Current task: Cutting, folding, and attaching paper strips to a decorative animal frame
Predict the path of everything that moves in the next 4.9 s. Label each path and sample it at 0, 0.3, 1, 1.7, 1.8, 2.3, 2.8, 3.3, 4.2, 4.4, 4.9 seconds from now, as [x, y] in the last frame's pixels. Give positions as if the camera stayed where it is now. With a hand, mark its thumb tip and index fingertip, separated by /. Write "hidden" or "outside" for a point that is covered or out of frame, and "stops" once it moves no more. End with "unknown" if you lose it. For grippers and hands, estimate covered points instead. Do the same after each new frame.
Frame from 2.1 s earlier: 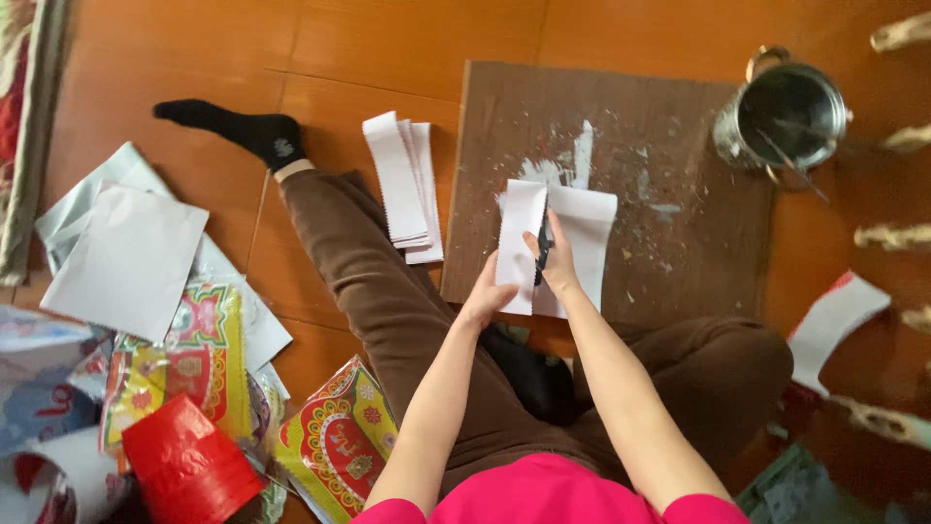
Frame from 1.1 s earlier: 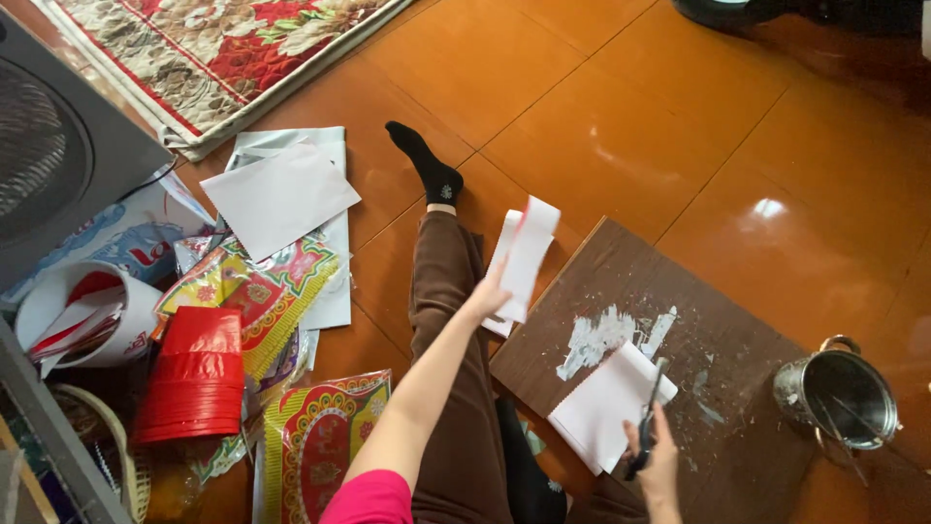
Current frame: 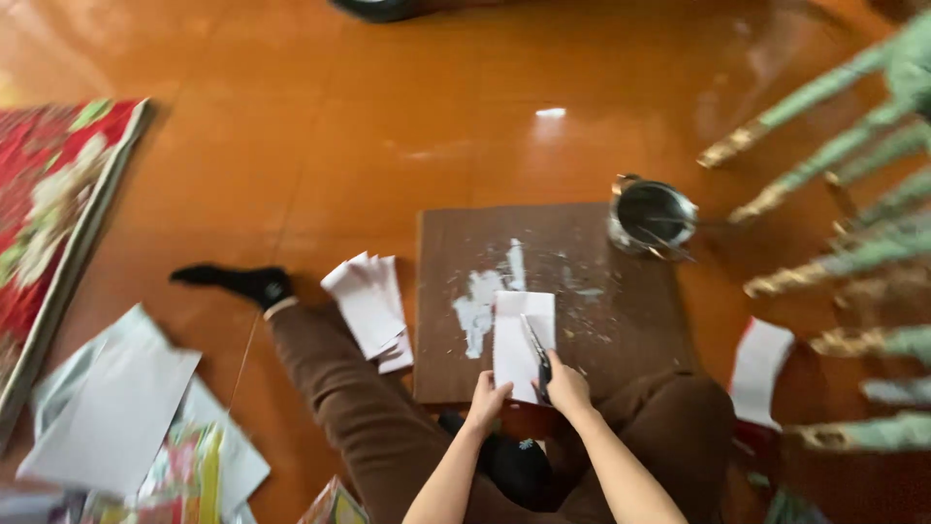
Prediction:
black-handled scissors: [541, 364] [543, 365] [546, 387] [533, 435] [529, 437] [517, 415] [517, 402] [514, 403] [511, 374] [511, 375] [512, 367]
folded white paper sheet: [525, 344] [523, 344] [510, 340] [493, 330] [494, 332] [500, 335] [508, 343] [511, 354] stops
left hand: [510, 383]/[504, 372] [505, 391]/[494, 368] [492, 393]/[483, 375] [495, 384]/[475, 370] [497, 385]/[476, 371] [503, 388]/[481, 370] [507, 395]/[489, 374] [504, 391]/[483, 368] [509, 389]/[490, 364] stops
right hand: [532, 380]/[547, 352] [534, 383]/[546, 362] [521, 394]/[525, 380] [525, 456]/[524, 437] [522, 458]/[520, 435] [499, 436]/[508, 422] [509, 411]/[510, 411] [505, 404]/[505, 418] [493, 375]/[510, 366] [494, 380]/[510, 369] [494, 373]/[509, 352]

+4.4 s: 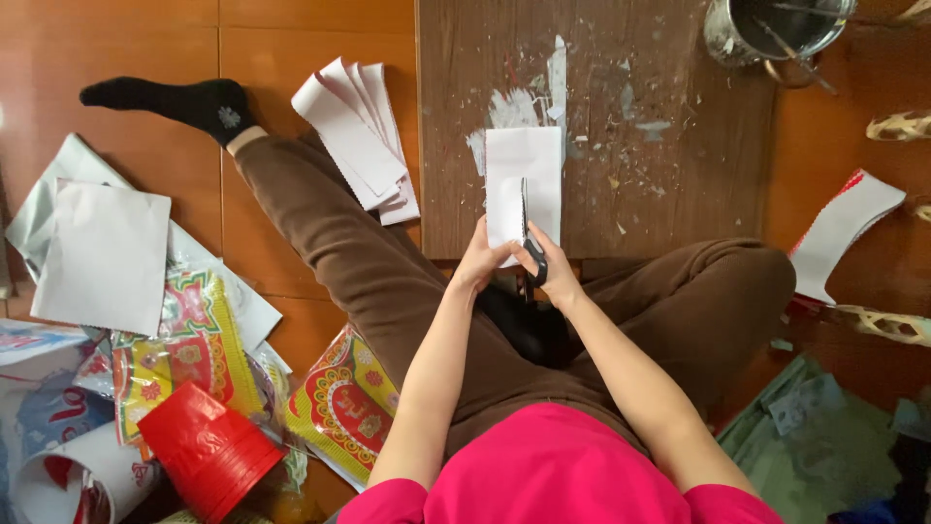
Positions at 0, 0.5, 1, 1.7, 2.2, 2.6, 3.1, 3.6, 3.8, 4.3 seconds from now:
black-handled scissors: [529, 245] [532, 234] [534, 213] [533, 199] [595, 224] [616, 211] [676, 166] [699, 158] stops
folded white paper sheet: [528, 192] [530, 192] [538, 184] [556, 184] [541, 207] stops
white paper strip: hidden hidden hidden [513, 203] [405, 166] [336, 152] [335, 160] hidden hidden hidden
stack of white red-edged paper strips: [365, 140] [365, 140] [365, 140] [365, 140] [365, 140] [365, 140] [345, 149] [358, 156] [360, 159] [364, 146]
left hand: [520, 242]/[498, 208] [522, 248]/[502, 210] [525, 248]/[504, 210] [530, 254]/[508, 213] [436, 215]/[397, 180] [376, 184]/[332, 174] [370, 202]/[330, 173] [359, 192]/[330, 180] [374, 193]/[341, 193] [368, 181]/[349, 166]
right hand: [508, 244]/[525, 222] [507, 232]/[525, 200] [505, 211]/[522, 183] [510, 189]/[537, 163] [572, 215]/[597, 173] [603, 222]/[619, 186] [680, 188]/[685, 166] [611, 204]/[619, 184] [611, 213]/[621, 196] [602, 216]/[614, 198]

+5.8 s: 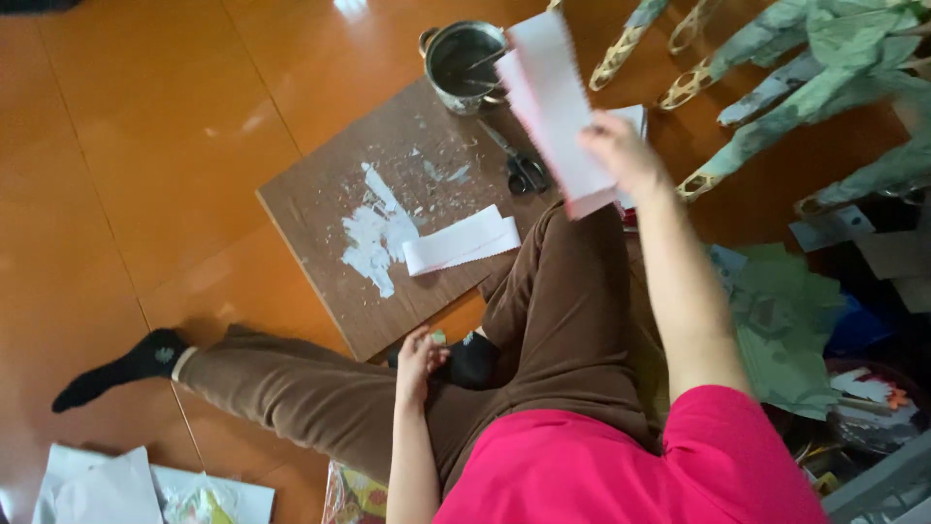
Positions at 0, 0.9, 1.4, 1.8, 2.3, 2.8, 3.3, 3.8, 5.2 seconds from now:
folded white paper sheet: [461, 242] [456, 253] [471, 271] [414, 284] [555, 189] [638, 183] stops
stack of white red-edged paper strips: [556, 114] [584, 122] stops
bamboo horse frame with green paper: hidden [844, 98] [844, 98] [844, 98] [844, 98] [844, 98] [795, 33] [419, 106] [376, 148]
left hand: [427, 335]/[425, 326] [432, 330]/[430, 324] [450, 318]/[431, 276] [414, 268]/[420, 249] [456, 258]/[448, 246] [423, 317]/[425, 311] [438, 314]/[437, 306] [401, 281]/[372, 258] [384, 295]/[361, 286]
right hand: [568, 136]/[569, 127] [480, 265]/[484, 232] [439, 294]/[447, 300] [433, 289]/[433, 255] [585, 192]/[588, 178] [712, 168]/[769, 150] [692, 104]/[726, 64] [342, 263]/[376, 234] [491, 234]/[495, 204]

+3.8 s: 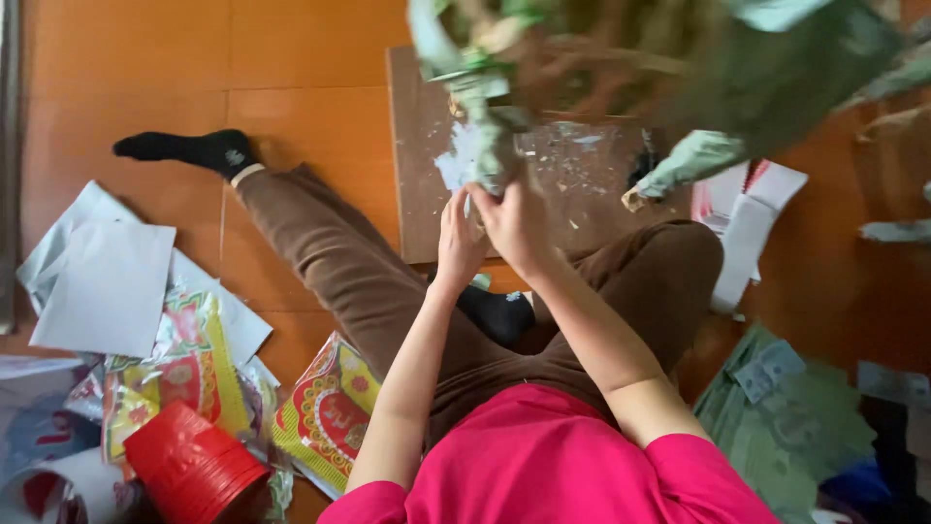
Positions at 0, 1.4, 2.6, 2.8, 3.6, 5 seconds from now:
bamboo horse frame with green paper: [640, 58] [517, 86] [530, 84] [551, 32] [366, 72] [408, 87]
left hand: [478, 226]/[466, 190] [449, 230]/[433, 210] [460, 244]/[438, 221] [448, 240]/[430, 229] [383, 244]/[386, 229] unknown
right hand: [454, 179]/[498, 168] [572, 226]/[589, 200] [561, 227]/[581, 202] [558, 220]/[576, 221] [580, 389]/[532, 366] outside

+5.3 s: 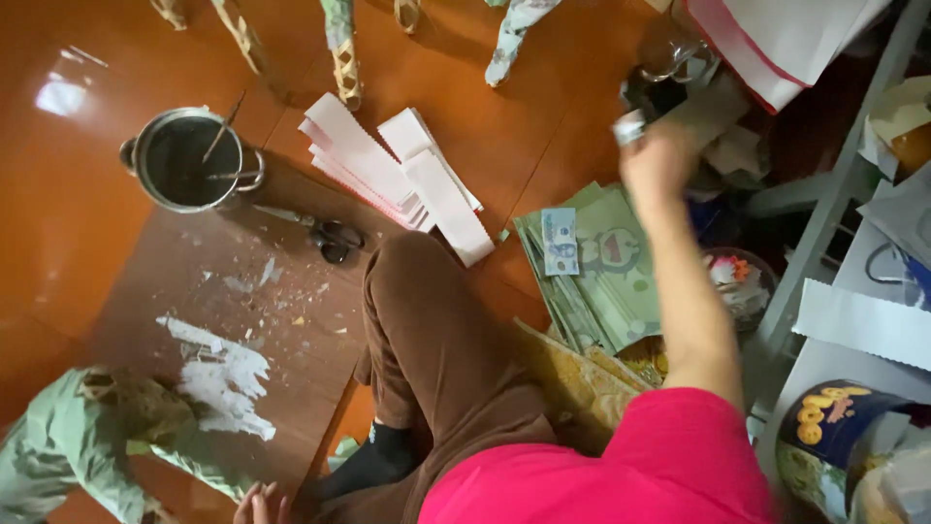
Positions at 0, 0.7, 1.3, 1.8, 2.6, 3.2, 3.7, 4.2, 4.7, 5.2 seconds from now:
stack of dark and grey paper sheets: [662, 114] [537, 204] [547, 182] stops
dark grey paper sheet: hidden hidden [484, 237] [377, 350] [375, 387] [375, 382] [374, 381] [376, 376] [379, 378] [322, 430]
pale blue paper banknote: [630, 128] [630, 128] [630, 128] [630, 128] [635, 122] [594, 193] [577, 247] [730, 182] hidden hidden
right hand: [635, 143]/[645, 149] [554, 224]/[567, 216] [503, 245]/[514, 255] [399, 372]/[399, 362] [620, 173]/[629, 139] [590, 239]/[590, 219] [593, 245]/[591, 247] [712, 209]/[708, 207] [575, 214]/[571, 209] [351, 476]/[334, 447]

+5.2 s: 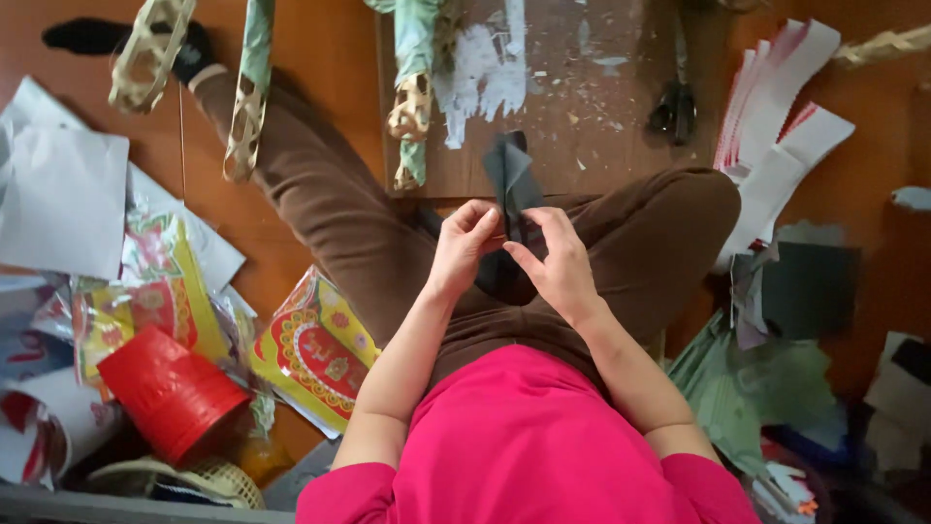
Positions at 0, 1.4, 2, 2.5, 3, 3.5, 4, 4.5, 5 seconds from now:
bamboo horse frame with green paper: [400, 17] [400, 17] [400, 17] [400, 17] [400, 17] [400, 17] [400, 17] [400, 17] outside
dark grey paper sheet: [512, 186] [529, 196] [538, 192] [490, 200] [491, 201] [495, 210] [564, 157] [514, 180] [550, 183]
dark grey paper sheet: hidden [579, 161] [561, 145] [562, 170] [576, 165] [633, 184] [704, 170] hidden hidden
left hand: [496, 214]/[498, 215] [524, 204]/[538, 195] [499, 263]/[514, 203] [475, 212]/[443, 179] [467, 209]/[442, 186] [456, 209]/[441, 194] [524, 168]/[525, 136] [445, 201]/[451, 202] [456, 204]/[453, 195]
right hand: [506, 242]/[523, 211] [560, 219]/[557, 223] [584, 174]/[568, 163] [567, 191]/[596, 156] [603, 165]/[611, 159] [682, 155]/[705, 151] [712, 178]/[747, 154] [469, 239]/[455, 224] [432, 182]/[457, 121]

